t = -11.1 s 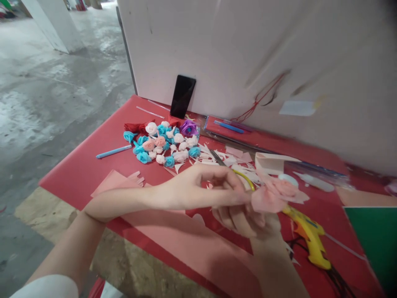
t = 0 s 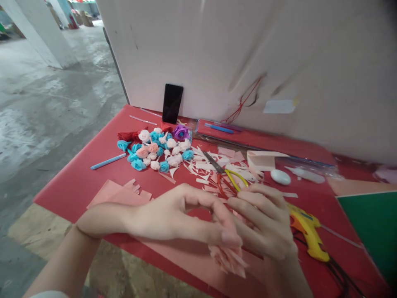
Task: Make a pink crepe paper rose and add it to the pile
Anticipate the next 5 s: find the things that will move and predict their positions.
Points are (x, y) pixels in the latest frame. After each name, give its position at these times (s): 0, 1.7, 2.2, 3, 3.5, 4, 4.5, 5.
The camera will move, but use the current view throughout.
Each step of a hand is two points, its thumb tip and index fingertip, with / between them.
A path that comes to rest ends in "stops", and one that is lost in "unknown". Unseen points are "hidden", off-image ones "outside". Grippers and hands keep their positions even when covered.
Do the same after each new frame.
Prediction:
pink crepe paper rose: (228, 253) (246, 196) (232, 181) (222, 178) (220, 172) (232, 174) (224, 175) (228, 187)
left hand: (243, 243)/(230, 242) (224, 186)/(237, 189) (236, 190)/(229, 207) (226, 187)/(224, 189) (224, 179)/(220, 184) (233, 186)/(232, 200) (223, 184)/(221, 189) (227, 192)/(220, 197)
right hand: (230, 201)/(225, 222) (212, 188)/(207, 176) (222, 187)/(212, 203) (216, 185)/(207, 188) (225, 183)/(210, 185) (230, 187)/(221, 208) (222, 186)/(211, 191) (226, 187)/(213, 186)

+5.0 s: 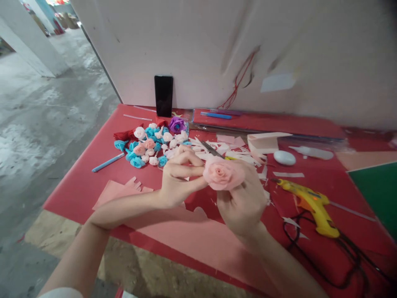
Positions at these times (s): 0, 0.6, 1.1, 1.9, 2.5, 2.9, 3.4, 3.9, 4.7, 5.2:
pink crepe paper rose: (222, 174) (228, 195) (220, 186) (211, 209) (206, 209) (209, 208) (216, 208) (217, 205) (211, 210) (257, 193)
left hand: (220, 179)/(214, 185) (224, 194)/(207, 193) (218, 181)/(225, 175) (220, 194)/(209, 200) (215, 197)/(218, 205) (215, 181)/(215, 208) (220, 193)/(226, 202) (212, 177)/(221, 199) (218, 192)/(226, 206) (218, 177)/(218, 185)
right hand: (221, 174)/(206, 175) (220, 182)/(210, 187) (223, 173)/(210, 179) (213, 191)/(205, 201) (210, 192)/(202, 203) (212, 190)/(206, 204) (218, 187)/(207, 195) (221, 184)/(210, 197) (211, 194)/(203, 205) (221, 179)/(213, 186)

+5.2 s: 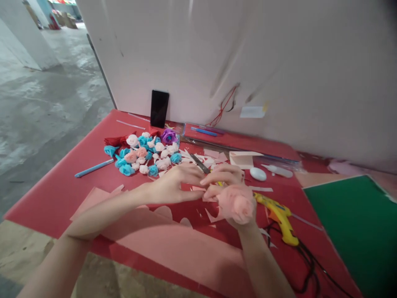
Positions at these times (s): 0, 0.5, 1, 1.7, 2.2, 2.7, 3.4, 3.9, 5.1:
pink crepe paper rose: (237, 204) (261, 186) (292, 164) (214, 181) (202, 175) (209, 174) (215, 171) (148, 217) (176, 194)
narrow pink crepe paper strip: hidden hidden hidden hidden hidden hidden hidden (127, 198) (154, 196)
left hand: (206, 189)/(205, 196) (189, 175)/(187, 183) (189, 166)/(192, 158) (211, 195)/(211, 197) (205, 186)/(202, 191) (210, 186)/(206, 191) (126, 182)/(130, 186) (125, 193)/(129, 194) (159, 187)/(160, 183)

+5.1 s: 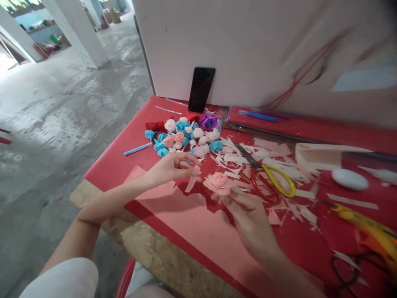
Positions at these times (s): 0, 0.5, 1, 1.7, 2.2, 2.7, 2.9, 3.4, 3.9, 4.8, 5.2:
pink crepe paper rose: (218, 183) (276, 157) (347, 153) (283, 152) (287, 158) (290, 162) (298, 160) (294, 172) (283, 172) (292, 167) (285, 173)
narrow pink crepe paper strip: (192, 180) (256, 155) (290, 165) (307, 163) (322, 173) (323, 174) (336, 175) (365, 193) (362, 206) (338, 184) (336, 184)
left hand: (199, 172)/(199, 168) (258, 152)/(270, 152) (276, 166)/(268, 169) (266, 169)/(277, 174) (289, 177)/(278, 182) (296, 181)/(275, 187) (298, 176)/(291, 190) (287, 191)/(288, 192) (276, 186)/(281, 189) (307, 188)/(286, 194) (305, 194)/(276, 200)
right hand: (217, 193)/(207, 199) (269, 175)/(251, 181) (310, 171)/(286, 173) (284, 172)/(264, 185) (289, 177)/(275, 197) (291, 179)/(273, 206) (288, 179)/(268, 195) (286, 181)/(263, 198) (275, 189)/(263, 192) (286, 183)/(278, 205) (288, 195)/(274, 209)

